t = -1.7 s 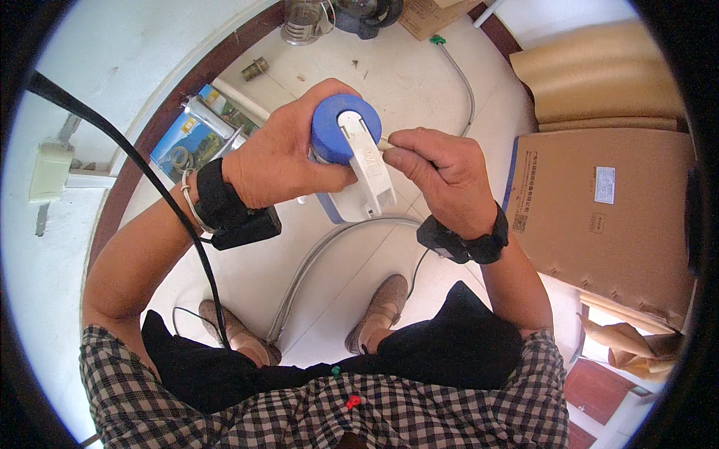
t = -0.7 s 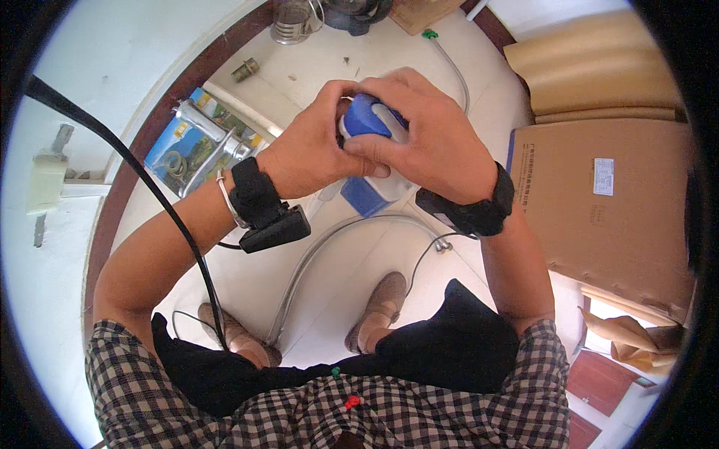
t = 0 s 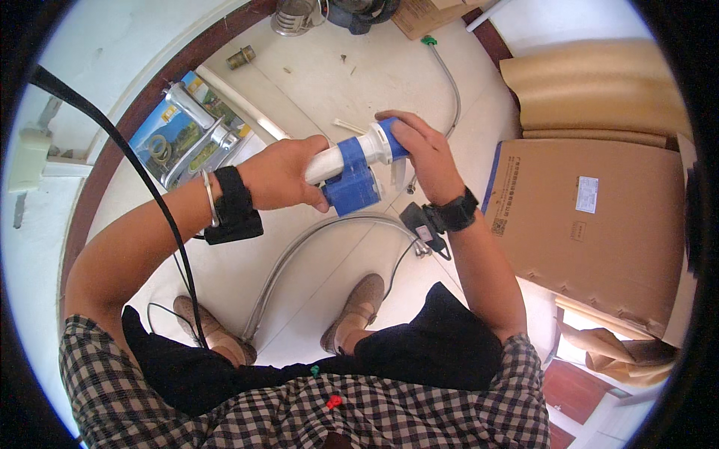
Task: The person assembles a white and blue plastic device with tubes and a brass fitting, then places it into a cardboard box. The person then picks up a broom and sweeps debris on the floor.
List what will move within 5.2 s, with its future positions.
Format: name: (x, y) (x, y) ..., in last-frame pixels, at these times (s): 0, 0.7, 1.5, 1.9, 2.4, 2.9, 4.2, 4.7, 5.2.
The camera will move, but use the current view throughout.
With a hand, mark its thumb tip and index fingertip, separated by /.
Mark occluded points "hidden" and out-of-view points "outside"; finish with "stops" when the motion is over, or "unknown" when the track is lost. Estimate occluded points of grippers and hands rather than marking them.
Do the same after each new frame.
white and blue plastic toilet fill valve with tube: (340, 164) (352, 179) (347, 182) (333, 155) (347, 153) (340, 143) (347, 153) (344, 147) (361, 116)
left hand: (324, 208)/(328, 162) (334, 223)/(338, 179) (331, 226)/(346, 184) (340, 198)/(338, 156) (359, 155)/(370, 121) (291, 136)/(309, 107) (346, 175)/(370, 128) (346, 171)/(356, 121) (302, 170)/(300, 144)
right hand: (393, 125)/(380, 122) (398, 122)/(390, 143) (391, 130)/(391, 137) (374, 151)/(374, 137) (374, 154)/(391, 130) (369, 167)/(402, 133) (377, 165)/(401, 120) (367, 158)/(395, 122) (429, 113)/(420, 108)

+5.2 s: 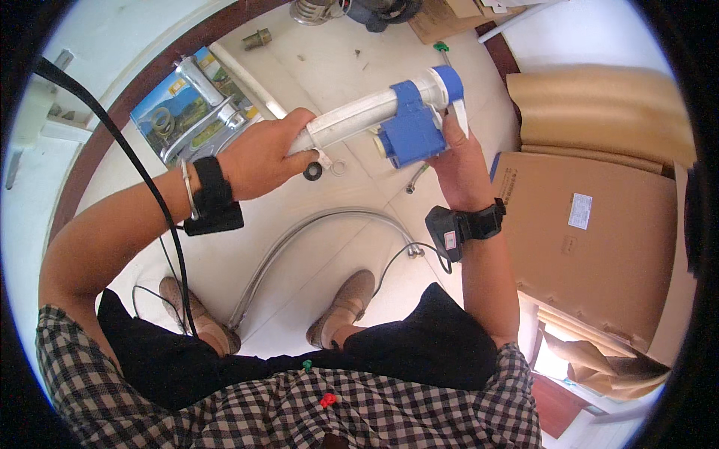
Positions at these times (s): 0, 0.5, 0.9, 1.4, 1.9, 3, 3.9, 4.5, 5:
white and blue plastic toilet fill valve with tube: (376, 109) (375, 92) (372, 118) (351, 125) (241, 211) (258, 173) (306, 153) (277, 170) (253, 186)
brass pipe fitting: (257, 39) (257, 39) (257, 39) (257, 39) (257, 39) (338, 132) (327, 171) (303, 175) (296, 164)
left hand: (312, 156)/(312, 130) (324, 152)/(316, 121) (334, 176)/(323, 149) (309, 182)/(301, 159) (204, 264)/(202, 231) (178, 157)/(196, 148) (317, 94)/(325, 84) (267, 65)/(268, 70) (261, 81)/(262, 82)
right hand: (444, 114)/(433, 109) (427, 117)/(412, 110) (414, 124)/(412, 104) (388, 130)/(379, 114) (309, 129)/(314, 125) (331, 144)/(329, 129) (322, 181)/(324, 162) (294, 186)/(304, 166) (290, 175)/(300, 149)

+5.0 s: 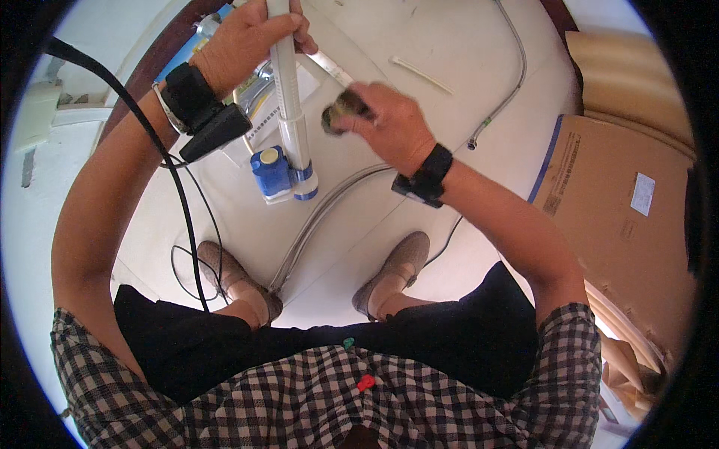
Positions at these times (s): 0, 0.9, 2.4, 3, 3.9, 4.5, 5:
white and blue plastic toilet fill valve with tube: (293, 137) (337, 130) (330, 38) (331, 47) (302, 145) (291, 140) (315, 38)
brass pipe fitting: (345, 111) (353, 83) (445, 36) outside (464, 39) (443, 75) (455, 28)
left hand: (294, 19)/(296, 22) outside (227, 48)/outside (228, 26)/outside (286, 89)/(309, 61) (322, 97)/(310, 78) outside
right hand: (338, 124)/(349, 94) (374, 66)/(353, 59) (436, 36)/(412, 18) (471, 12)/outside (430, 37)/(442, 16) (424, 76)/(432, 55) (401, 62)/outside

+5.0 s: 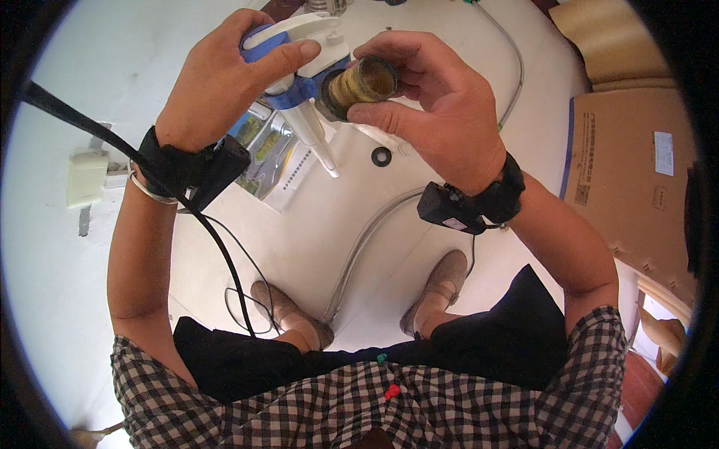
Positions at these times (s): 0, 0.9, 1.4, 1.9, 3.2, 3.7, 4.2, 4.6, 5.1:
white and blue plastic toilet fill valve with tube: (297, 109) (320, 127) (302, 78) (267, 75) (251, 62) (252, 59) (251, 63) (240, 59) (240, 60)
brass pipe fitting: (357, 86) (356, 98) (358, 55) (325, 49) (317, 19) (321, 41) (312, 23) (308, 16) (300, 26)
left hand: (304, 54)/(271, 33) (316, 89)/(310, 47) (299, 49)/outside (260, 48)/outside (275, 9)/outside outside outside outside outside
right hand: (357, 113)/(360, 51) (357, 112)/(363, 70) (363, 81)/(372, 21) (324, 78)/(342, 16) (312, 47)/outside (317, 61)/(323, 12) (307, 50)/outside (303, 42)/outside (296, 46)/outside

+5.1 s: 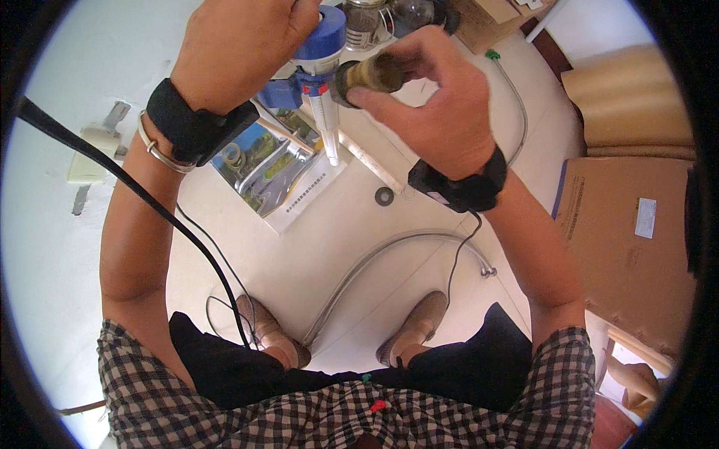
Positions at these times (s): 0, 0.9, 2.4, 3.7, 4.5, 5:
white and blue plastic toilet fill valve with tube: (319, 99) (317, 97) (311, 102) (304, 112) (325, 108) (315, 115)
brass pipe fitting: (368, 79) (387, 61) (402, 51) (429, 64) (429, 90) (384, 91)
left hand: outside/(287, 14) (292, 12)/(294, 15) (291, 33)/outside (292, 61)/(328, 31) (329, 52)/(341, 17) (328, 53)/(295, 45)
right hand: (359, 95)/(389, 55) (354, 71)/(379, 43) (355, 56)/(371, 23) (395, 50)/(413, 27) (375, 94)/(415, 53) (345, 103)/(383, 59)

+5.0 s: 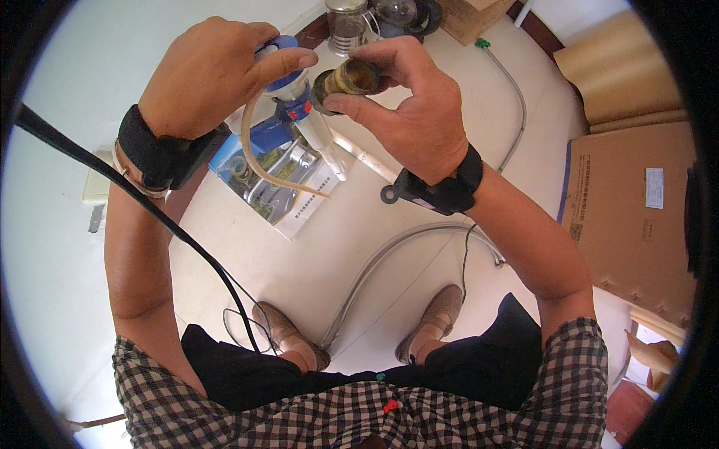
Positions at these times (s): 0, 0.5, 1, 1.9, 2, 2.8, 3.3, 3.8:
white and blue plastic toilet fill valve with tube: (303, 119) (308, 119) (310, 120) (305, 114) (302, 115) (355, 50) (347, 42) (349, 53)
brass pipe fitting: (345, 85) (359, 65) (355, 92) (420, 150) (416, 154) (416, 154) hidden hidden
left hand: (305, 59)/(277, 55) (280, 49)/(287, 41) (289, 35)/(282, 31) (263, 50)/(278, 28) (263, 51)/(276, 31) (204, 40)/(215, 22) (314, 30)/(315, 35) (314, 49)/(318, 38)
right hand: (327, 104)/(358, 57) (333, 89)/(372, 43) (333, 101)/(357, 63) (424, 150)/(424, 136) (427, 145)/(425, 134) (387, 114)/(390, 119) (372, 127)/(390, 124) (373, 147)/(378, 135)

